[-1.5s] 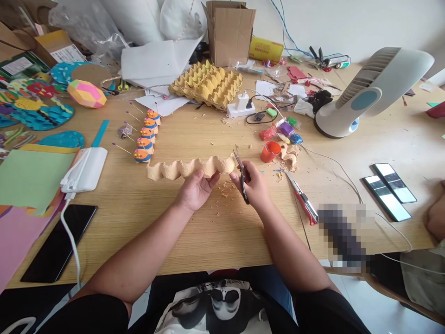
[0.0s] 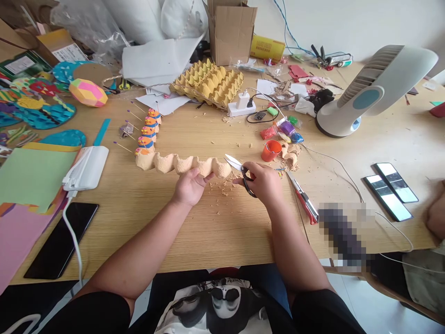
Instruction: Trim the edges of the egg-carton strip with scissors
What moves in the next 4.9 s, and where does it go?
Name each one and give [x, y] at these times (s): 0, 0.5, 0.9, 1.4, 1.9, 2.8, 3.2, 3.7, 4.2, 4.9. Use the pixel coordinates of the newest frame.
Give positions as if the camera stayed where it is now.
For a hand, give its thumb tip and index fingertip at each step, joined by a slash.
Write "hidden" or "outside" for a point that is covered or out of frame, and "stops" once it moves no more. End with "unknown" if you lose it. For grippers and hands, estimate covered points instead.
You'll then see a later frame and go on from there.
beige egg-carton strip: [184, 164] [184, 164] [187, 163] [187, 163] [186, 163] [190, 163] [193, 161] [196, 160] stops
black-handled scissors: [243, 172] [243, 172] [243, 174] [243, 172] [249, 170] [246, 174] [244, 170] [236, 173] [233, 175] [235, 172]
left hand: [199, 168]/[197, 154] [198, 166]/[199, 156] [201, 168]/[201, 158] [199, 167]/[200, 159] [198, 166]/[199, 158] [202, 167]/[201, 160] [194, 153]/[207, 158] [195, 156]/[207, 157] stops
right hand: [231, 177]/[242, 172] [231, 176]/[239, 169] [233, 178]/[239, 171] [231, 178]/[241, 172] [235, 173]/[244, 168] [235, 179]/[244, 174] [233, 174]/[242, 167] [225, 178]/[232, 169] stops

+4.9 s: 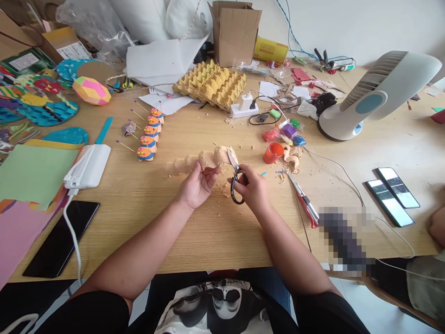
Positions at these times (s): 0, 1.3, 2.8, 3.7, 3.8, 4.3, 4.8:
beige egg-carton strip: [198, 161] [189, 163] stops
left hand: [198, 157]/[209, 157] [198, 156]/[202, 166] [199, 156]/[204, 165] [200, 156]/[202, 165] stops
right hand: [227, 178]/[233, 171] [234, 175]/[235, 164] [236, 175]/[236, 165] [240, 173]/[237, 166] [241, 173]/[238, 166] [235, 174]/[239, 165] [235, 175]/[236, 165]

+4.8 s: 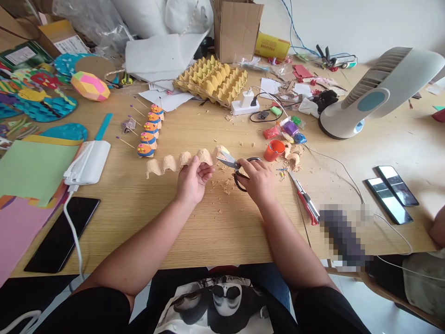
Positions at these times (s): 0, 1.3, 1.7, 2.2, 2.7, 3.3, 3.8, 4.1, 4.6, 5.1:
beige egg-carton strip: [187, 160] [189, 161] [189, 160] [192, 160] [212, 171] [222, 165] [219, 169] [218, 171] stops
black-handled scissors: [237, 166] [238, 167] [240, 167] [249, 165] [250, 169] [246, 171] [245, 169] [236, 168] [236, 166] [240, 166]
left hand: [198, 151]/[201, 163] [201, 153]/[204, 163] [201, 153]/[203, 164] [205, 154]/[207, 162] [227, 179]/[226, 177] [229, 179]/[231, 173] [218, 170]/[222, 160] [216, 169]/[222, 166] [215, 168]/[222, 172] [214, 167]/[221, 171]
right hand: [236, 172]/[237, 163] [237, 170]/[238, 163] [243, 169]/[240, 165] [238, 166]/[246, 164] [238, 170]/[237, 166] [228, 182]/[235, 171] [232, 174]/[240, 162] [235, 178]/[235, 163] [236, 173]/[235, 162] [242, 171]/[238, 161]

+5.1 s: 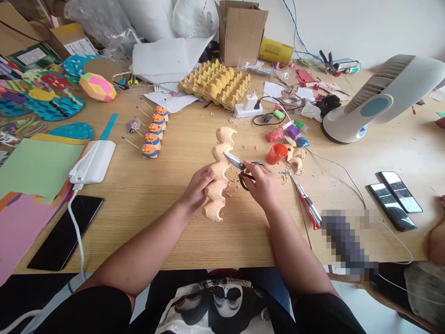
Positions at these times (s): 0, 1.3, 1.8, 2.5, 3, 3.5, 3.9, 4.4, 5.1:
beige egg-carton strip: [218, 173] [223, 172] [222, 173] [221, 176] [219, 177] [223, 178] [228, 181] [231, 182] [224, 196]
black-handled scissors: [243, 168] [243, 169] [244, 169] [242, 169] [242, 171] [249, 170] [253, 168] [255, 168] [248, 171]
left hand: [218, 169]/[224, 173] [223, 174]/[224, 163] [221, 174]/[225, 165] [215, 168]/[232, 173] [214, 167]/[234, 169] [221, 173]/[231, 173] [228, 179]/[232, 172] [230, 183]/[233, 173] [220, 171]/[226, 163]
right hand: [244, 174]/[241, 163] [235, 174]/[241, 170] [236, 174]/[241, 170] [234, 175]/[240, 171] [234, 174]/[240, 172] [238, 169]/[247, 168] [240, 168]/[249, 164] [244, 165]/[247, 164] [236, 174]/[242, 169]

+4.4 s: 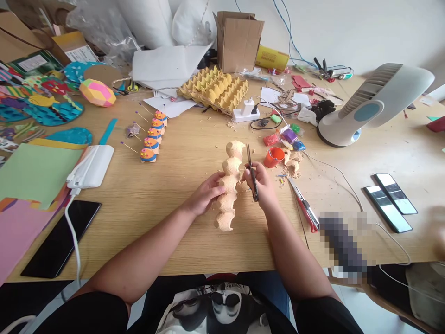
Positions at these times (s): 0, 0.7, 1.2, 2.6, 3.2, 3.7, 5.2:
beige egg-carton strip: [228, 186] [221, 200] [197, 199] [186, 198] [188, 198] [188, 199] [225, 194]
black-handled scissors: [252, 172] [245, 175] [239, 176] [239, 177] [240, 178] [240, 179] [242, 175]
left hand: [227, 187]/[231, 176] [218, 175]/[224, 167] [205, 169]/[222, 178] [198, 168]/[214, 178] [200, 170]/[213, 184] [199, 171]/[217, 180] [220, 176]/[222, 161]
right hand: [241, 169]/[245, 168] [233, 178]/[240, 173] [231, 182]/[236, 174] [236, 182]/[237, 176] [232, 183]/[238, 176] [235, 181]/[239, 176] [230, 184]/[235, 174]

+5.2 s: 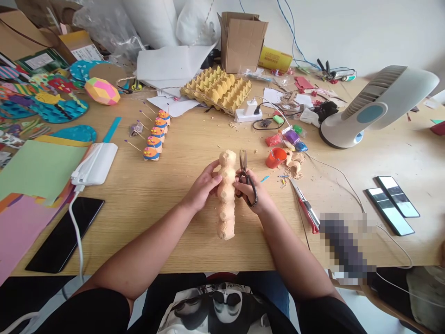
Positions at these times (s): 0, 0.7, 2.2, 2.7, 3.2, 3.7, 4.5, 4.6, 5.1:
beige egg-carton strip: [227, 193] [247, 178] [232, 191] [225, 203] [206, 213] [206, 217] stops
black-handled scissors: [245, 175] [266, 173] [250, 174] [244, 184] [248, 185] [248, 190] stops
left hand: [222, 175]/[225, 161] [230, 182]/[233, 180] [224, 180]/[228, 176] [218, 173]/[224, 174] [221, 181]/[221, 187] [223, 187]/[220, 189] [227, 185]/[218, 189] stops
right hand: [232, 183]/[238, 174] [255, 167]/[260, 172] [236, 182]/[240, 173] [229, 196]/[232, 182] [234, 192]/[241, 182] [238, 199]/[245, 190] [239, 198]/[248, 189] stops

